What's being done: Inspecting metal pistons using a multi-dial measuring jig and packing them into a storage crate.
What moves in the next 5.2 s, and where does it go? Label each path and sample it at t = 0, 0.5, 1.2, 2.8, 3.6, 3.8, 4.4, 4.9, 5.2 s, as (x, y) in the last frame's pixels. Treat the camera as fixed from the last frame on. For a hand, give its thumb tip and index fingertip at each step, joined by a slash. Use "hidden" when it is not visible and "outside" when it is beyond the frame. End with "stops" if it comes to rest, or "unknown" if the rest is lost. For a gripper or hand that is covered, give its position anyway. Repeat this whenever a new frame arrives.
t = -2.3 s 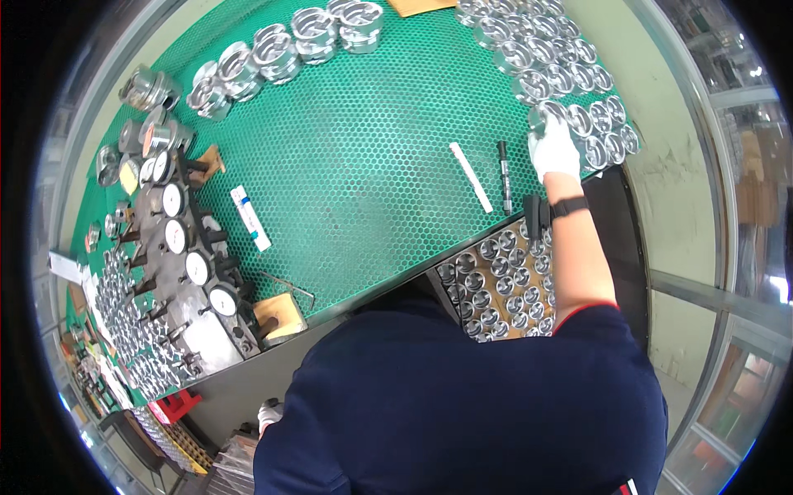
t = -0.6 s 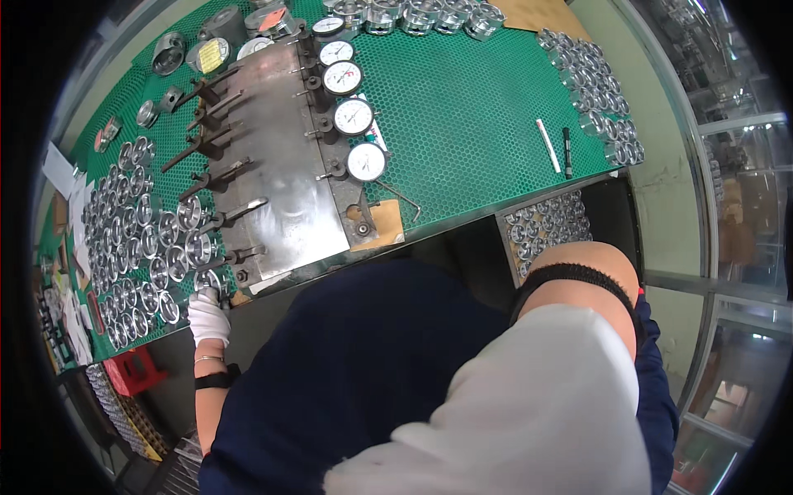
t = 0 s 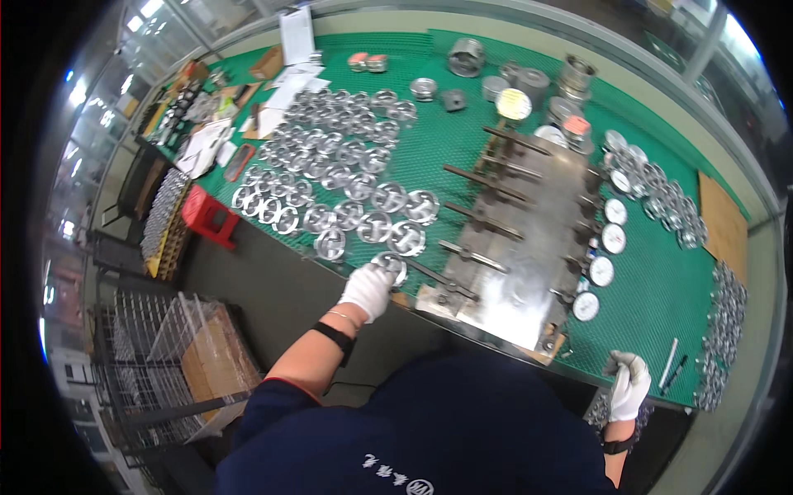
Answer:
silver metal piston: (389, 269) (394, 272) (497, 284) (531, 281) (531, 279) (531, 279) (577, 332) (615, 248) (626, 228)
silver metal piston: (406, 238) (406, 238) (406, 238) (406, 238) (406, 238) (406, 238) (406, 238) (406, 238) (404, 259)
left hand: (389, 291)/(390, 273) (393, 291)/(393, 281) (493, 304)/(496, 282) (519, 303)/(548, 254) (526, 296)/(549, 251) (526, 295)/(549, 251) (519, 306)/(537, 286) (372, 261)/(378, 249) (378, 276)/(373, 264)
right hand: (623, 364)/(615, 359) (599, 349)/(593, 338) (560, 318)/(567, 275) (521, 331)/(545, 298) (519, 327)/(542, 297) (519, 327)/(544, 298) (592, 324)/(584, 297) (614, 247)/(618, 244) (620, 237)/(627, 240)

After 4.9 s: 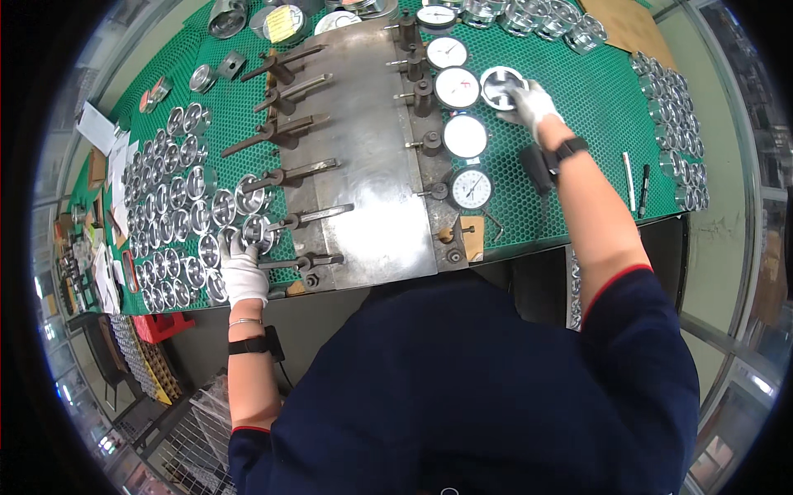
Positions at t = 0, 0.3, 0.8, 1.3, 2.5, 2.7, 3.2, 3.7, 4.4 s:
silver metal piston: (502, 88) (506, 61) (492, 67) stops
silver metal piston: (258, 233) (266, 252) (258, 294) (365, 240) (393, 195) (394, 193) (433, 243) (538, 77) (532, 67)
left hand: (259, 263)/(255, 248) (270, 274)/(258, 266) (259, 282)/(267, 264) (374, 258)/(363, 198) (395, 219)/(390, 150) (397, 219)/(390, 149) (393, 266)/(397, 199) (269, 294)/(249, 275) (239, 246)/(233, 241)
right hand: (498, 88)/(503, 83) (503, 73)/(515, 73) (470, 209)/(449, 154) (396, 254)/(377, 183) (413, 257)/(430, 203) (412, 255)/(431, 198) (442, 247)/(434, 194) (541, 92)/(541, 88) (587, 149)/(591, 126)

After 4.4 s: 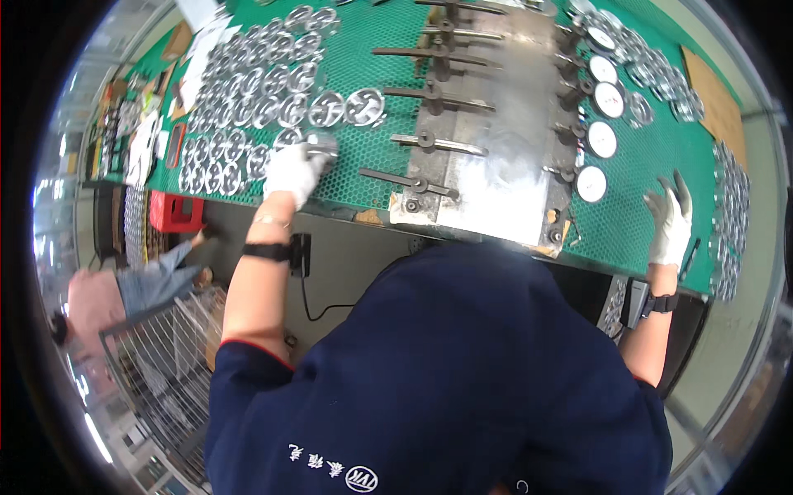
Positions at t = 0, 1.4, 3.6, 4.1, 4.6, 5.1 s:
silver metal piston: (316, 152) (517, 157) (660, 128) stops
silver metal piston: (326, 109) (326, 109) (324, 108) (375, 130) (516, 180) (523, 158)
left hand: (318, 157)/(312, 152) (516, 182)/(533, 120) (332, 130)/(327, 119) (357, 130)/(378, 126) (495, 210)/(518, 142) (506, 189)/(529, 118)
right hand: (668, 189)/(674, 173) (516, 219)/(536, 178) (666, 201)/(668, 193) (516, 216)/(529, 156) (514, 210)/(536, 144) (514, 221)/(532, 183)

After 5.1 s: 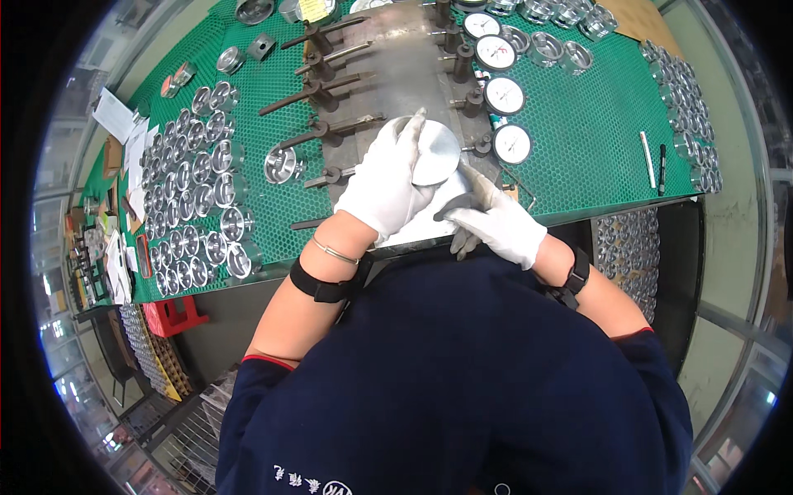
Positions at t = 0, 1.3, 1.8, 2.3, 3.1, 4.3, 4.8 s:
silver metal piston: (430, 152) (601, 97) (594, 67) (600, 62) stops
silver metal piston: (240, 260) hidden (240, 260) (270, 218) (433, 160) (433, 149) (604, 94)
left hand: (432, 187)/(422, 110) (237, 190)/(219, 172) (253, 273)/(224, 247) (248, 203)/(252, 176) (432, 195)/(425, 120) (433, 178)/(422, 112) (268, 198)/(258, 179)
right hand: (449, 216)/(461, 169) (604, 100)/(597, 96) (589, 86)/(601, 83) (497, 139)/(479, 103) (453, 220)/(462, 177) (449, 214)/(459, 170) (610, 94)/(605, 97)

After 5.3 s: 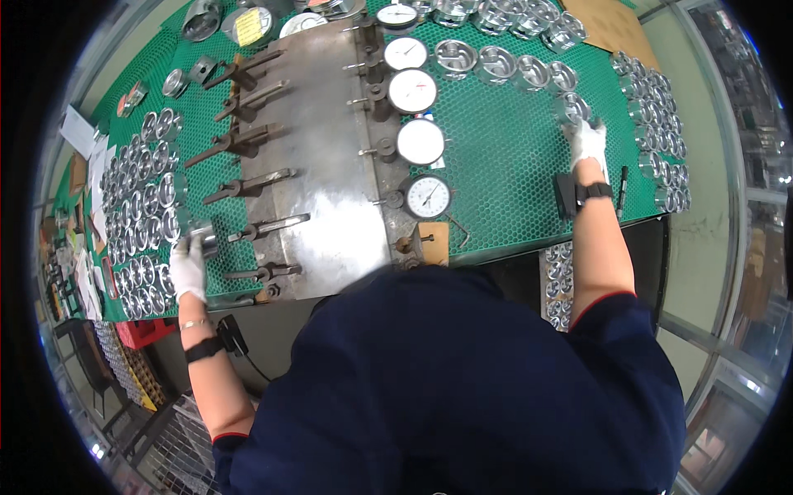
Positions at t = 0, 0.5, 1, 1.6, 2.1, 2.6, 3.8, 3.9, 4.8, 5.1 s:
silver metal piston: (201, 240) (298, 272) (334, 223) (332, 214) (331, 242) (548, 114) hidden hidden (546, 107) (546, 107)
silver metal piston: (164, 285) (164, 285) (164, 285) (164, 285) (164, 285) hidden hidden hidden (310, 242) (349, 221)
silver metal piston: (182, 253) (182, 253) (182, 253) (182, 253) (182, 253) hidden (195, 248) (198, 248) (234, 265) (234, 265)
silver metal piston: (169, 230) (169, 230) (169, 230) (169, 230) (169, 230) hidden (176, 220) (179, 221) (218, 229) (218, 229)
silver metal piston: (149, 245) (149, 245) (149, 245) (149, 245) (149, 245) hidden (160, 232) (162, 232) (194, 234) (194, 234)
left hand: (198, 235)/(194, 233) (293, 257)/(302, 230) (356, 237)/(334, 168) (359, 231)/(334, 156) (345, 226)/(332, 170) (212, 253)/(197, 236) (199, 235)/(190, 221) (200, 235)/(192, 222) (277, 275)/(276, 209) (343, 255)/(331, 196)
right hand: (580, 113)/(590, 113) (334, 281)/(307, 193) (376, 266)/(388, 211) (367, 266)/(388, 208) (364, 265)/(378, 214) (546, 136)/(549, 112) (574, 205)/(583, 185) (572, 206)/(579, 186) (306, 289)/(286, 193) (361, 248)/(337, 182)

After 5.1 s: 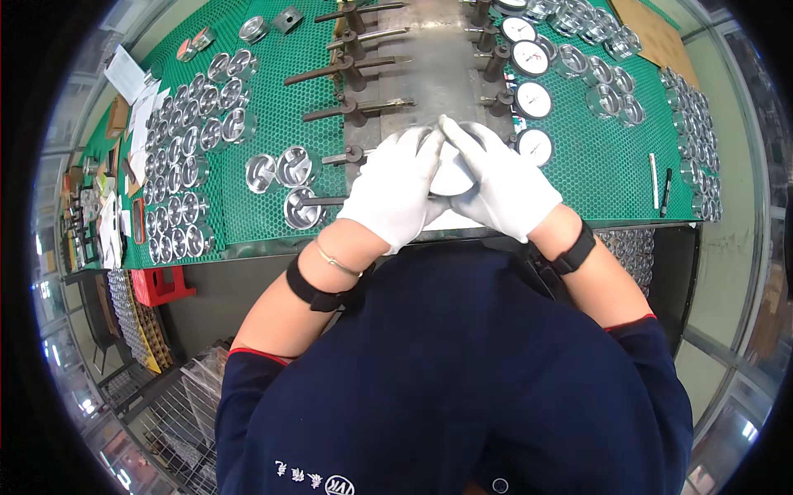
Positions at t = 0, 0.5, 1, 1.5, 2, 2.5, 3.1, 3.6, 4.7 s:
silver metal piston: (451, 163) (455, 145) (454, 142) (452, 143) (455, 144) (577, 95) outside outside hidden
silver metal piston: (304, 208) (304, 208) (304, 208) (304, 208) (304, 208) (299, 224) (296, 236) (285, 243) (441, 177)
left hand: (442, 195)/(445, 132) (454, 173)/(456, 107) (457, 170)/(456, 101) (453, 171)/(451, 103) (454, 176)/(464, 115) (334, 147)/(332, 110) (308, 260)/(284, 234) (297, 256)/(282, 254) (437, 209)/(443, 129)
right hand: (459, 191)/(451, 120) (470, 203)/(478, 162) (466, 204)/(475, 163) (464, 206)/(478, 160) (470, 208)/(483, 155) (593, 89)/(577, 76) outside outside (455, 204)/(450, 135)

